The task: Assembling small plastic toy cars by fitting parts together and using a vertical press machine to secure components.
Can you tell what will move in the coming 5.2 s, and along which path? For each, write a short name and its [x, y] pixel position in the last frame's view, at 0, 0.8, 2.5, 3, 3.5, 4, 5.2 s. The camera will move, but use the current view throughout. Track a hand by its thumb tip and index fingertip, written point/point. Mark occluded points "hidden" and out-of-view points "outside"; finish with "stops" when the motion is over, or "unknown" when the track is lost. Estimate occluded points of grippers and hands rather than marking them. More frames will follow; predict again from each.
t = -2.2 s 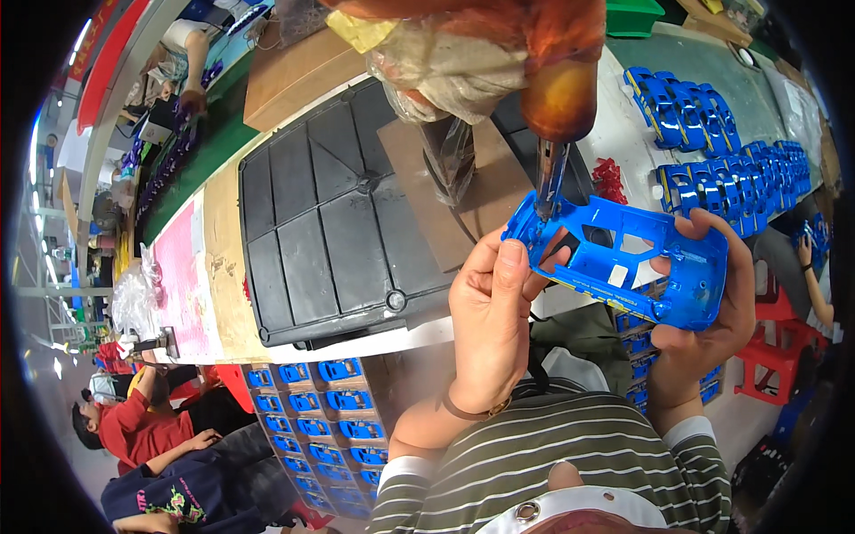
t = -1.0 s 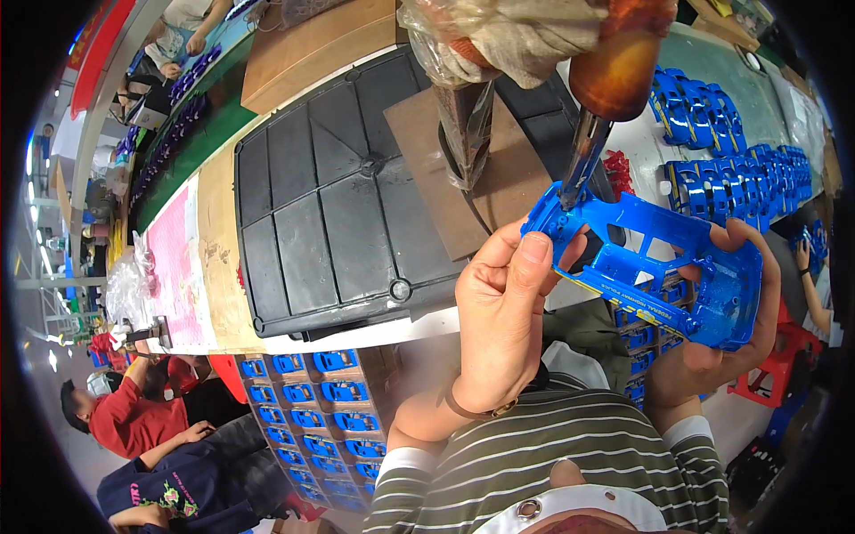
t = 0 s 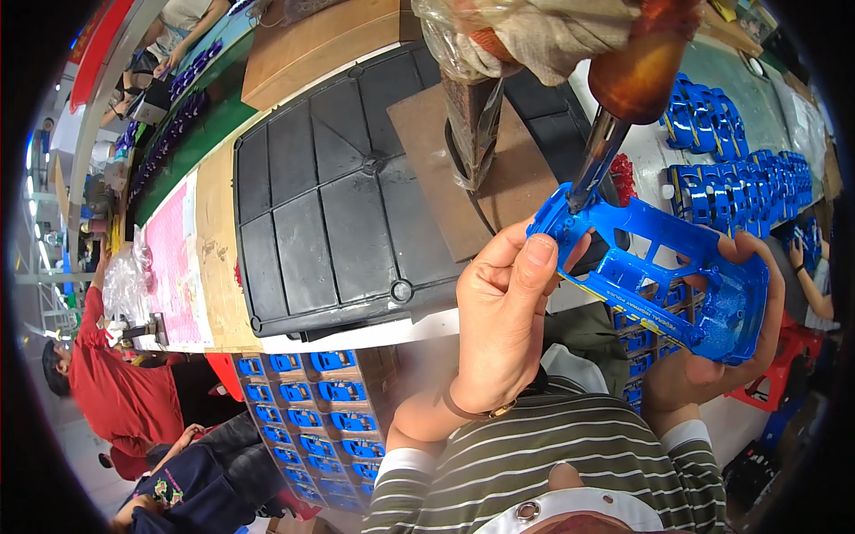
blue toy car shell: [649, 272] [652, 271] [577, 355] [564, 356] [548, 365] [554, 366] [612, 400]
small red plastic part: hidden hidden hidden hidden [249, 347] [324, 350] [461, 394]
right hand: [693, 388]/[747, 231] [693, 382]/[745, 229] [616, 361]/[564, 337] [601, 374]/[556, 330] [589, 379]/[543, 349] [593, 382]/[540, 334] [626, 402]/[560, 356]

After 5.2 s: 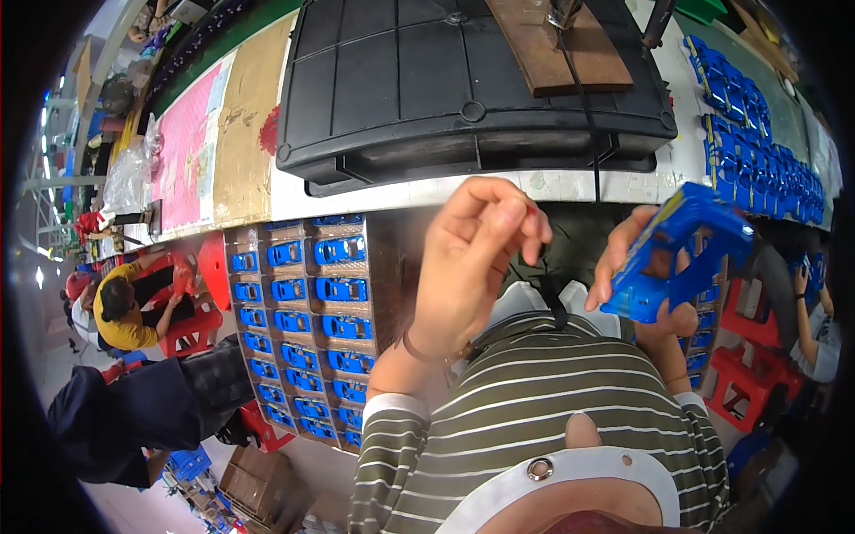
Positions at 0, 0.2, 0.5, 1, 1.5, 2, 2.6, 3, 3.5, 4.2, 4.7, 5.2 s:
blue toy car shell: [677, 254] [679, 261] [650, 291] [661, 297] [665, 286] [621, 282] [613, 260] [622, 245] [620, 253] [623, 266] stops
small red plastic part: [532, 208] [510, 209] [565, 240] [588, 249] [581, 243] [604, 285] [602, 249] [604, 241] [605, 232] [605, 248] [610, 255] [628, 250]
left hand: [508, 208]/[519, 202] [486, 200]/[498, 209] [551, 229]/[560, 230] [577, 234]/[585, 244] [565, 228]/[578, 236] [589, 272]/[602, 276] [593, 235]/[600, 233] [602, 228]/[605, 227] [597, 223]/[602, 218] [602, 231]/[603, 230] [612, 240]/[606, 231] [624, 243]/[627, 228]
right hand: [691, 257]/[626, 200] [617, 296]/[616, 216] [599, 268]/[589, 223] [595, 278]/[617, 220] [577, 277]/[628, 214] [600, 269]/[609, 225] [586, 248]/[605, 211] [603, 237]/[626, 206] [602, 239]/[631, 210] [604, 253]/[636, 220] [603, 267]/[629, 230] [594, 293]/[613, 232]

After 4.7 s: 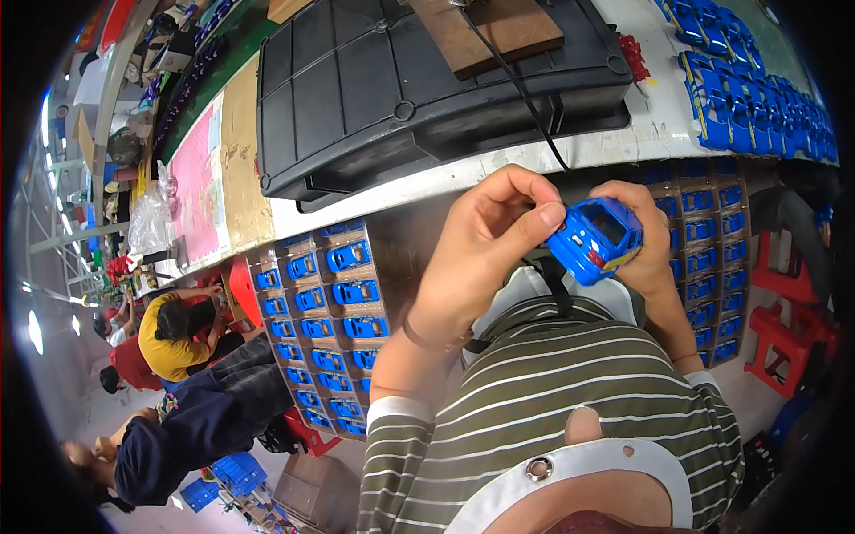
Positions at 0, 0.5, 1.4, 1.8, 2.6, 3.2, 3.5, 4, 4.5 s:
blue toy car shell: [594, 239] [596, 234] [634, 175] [651, 154] [630, 65] [631, 57] stops
small red plastic part: [560, 226] [577, 217] hidden hidden hidden hidden hidden hidden hidden
left hand: [556, 209]/[553, 200] [568, 209]/[575, 192] [587, 124]/[569, 91] [596, 91]/[592, 73] [535, 36]/[576, 36] [530, 25]/[568, 24] stops
right hand: [580, 238]/[599, 193] [577, 267]/[585, 198] [616, 350]/[682, 132] [608, 257]/[696, 146] [601, 104]/outside [599, 107]/outside [596, 96]/outside stops

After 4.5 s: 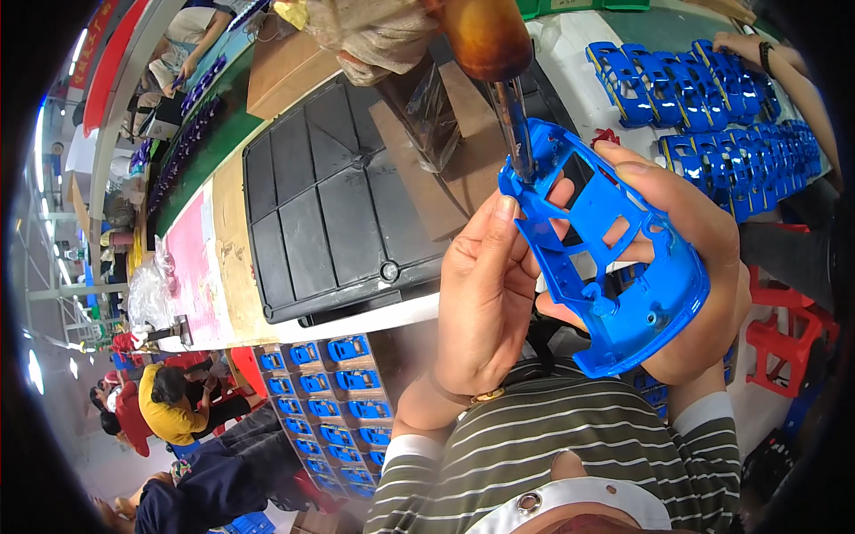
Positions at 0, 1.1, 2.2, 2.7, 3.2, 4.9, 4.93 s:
blue toy car shell: [604, 247] [601, 244] [605, 246] [597, 224] [612, 341] hidden hidden
left hand: [500, 201]/[544, 180] [500, 201]/[537, 173] [503, 201]/[542, 174] [505, 191]/[541, 168] [504, 254]/[572, 279] [264, 332]/[260, 334] [266, 336]/[261, 335]
right hand: [559, 295]/[604, 160] [560, 300]/[598, 167] [560, 313]/[602, 178] [559, 287]/[620, 164] [609, 403]/[672, 299] [532, 359]/[514, 319] [534, 357]/[516, 317]

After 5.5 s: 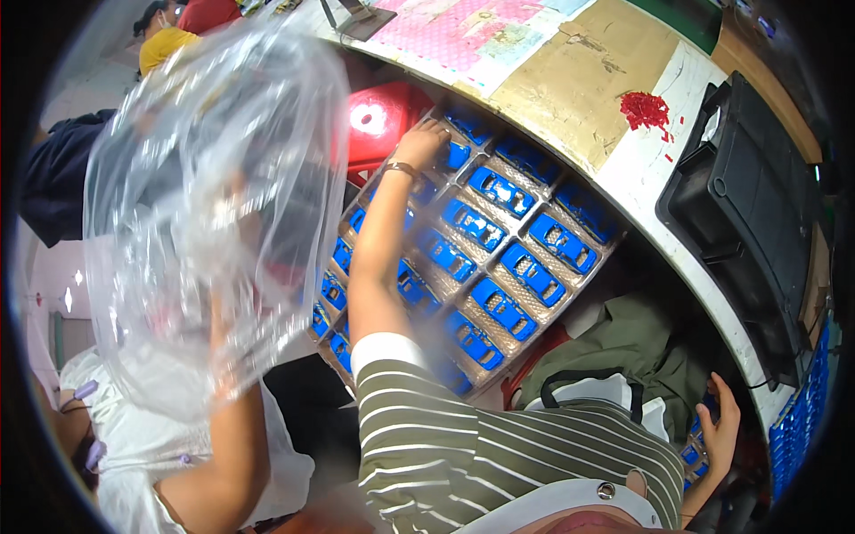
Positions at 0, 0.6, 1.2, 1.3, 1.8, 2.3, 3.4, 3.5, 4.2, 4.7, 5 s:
blue toy car shell: [449, 151] [554, 226] [717, 447] [724, 451] [769, 433] [724, 403] [756, 429] [757, 427] [746, 410] [740, 409] [740, 406]
left hand: [435, 150]/[448, 135] [512, 232]/[512, 191] [673, 440]/[716, 400] [680, 452]/[722, 410] [726, 437]/[753, 375] [695, 423]/[717, 350] [720, 442]/[747, 387] [721, 444]/[744, 383] [724, 444]/[747, 388] [722, 431]/[755, 388] [724, 427]/[750, 384]
right hand: [702, 411]/[718, 377] [685, 417]/[703, 384] [690, 455]/[742, 412] [694, 463]/[741, 423] unknown

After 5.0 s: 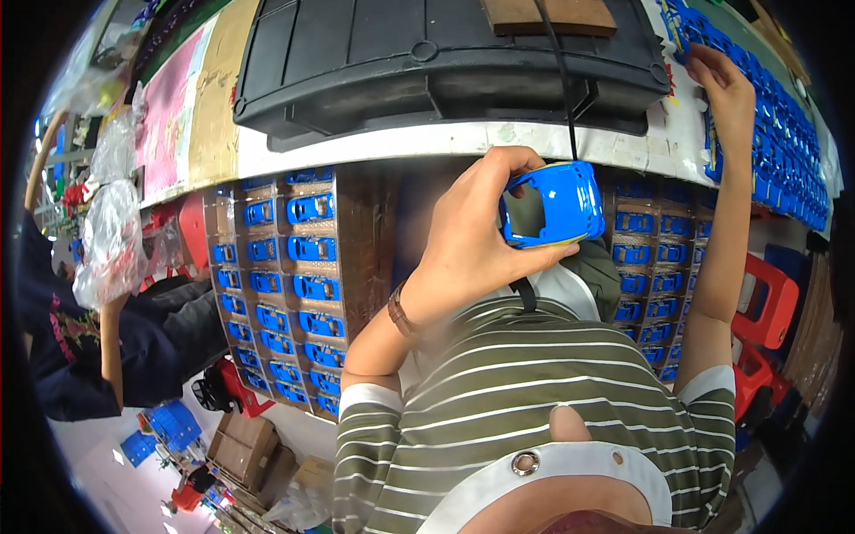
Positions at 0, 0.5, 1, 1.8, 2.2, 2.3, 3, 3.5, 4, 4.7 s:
blue toy car shell: [550, 204] [542, 224] [515, 249] [516, 248] [509, 245] [509, 243] [487, 230] [505, 237] [510, 238] [547, 288]
small red plastic part: hidden hidden [561, 280] [556, 279] [549, 269] [567, 260] [551, 265] [555, 256] hidden hidden
left hand: [562, 245]/[537, 166] [556, 224]/[549, 190] [487, 211]/[513, 221] [482, 217]/[509, 223] [479, 214]/[500, 218] [479, 213]/[495, 215] [465, 217]/[467, 207] [474, 215]/[497, 213] [480, 217]/[501, 218] [514, 245]/[556, 255]
right hand: [695, 59]/[691, 45] [608, 250]/[607, 241] [568, 282]/[562, 273] [560, 278]/[557, 270] [557, 272]/[554, 260] [573, 265]/[570, 249] [575, 262]/[569, 253] [558, 261]/[556, 247] [559, 254]/[564, 241] [548, 274]/[549, 223]

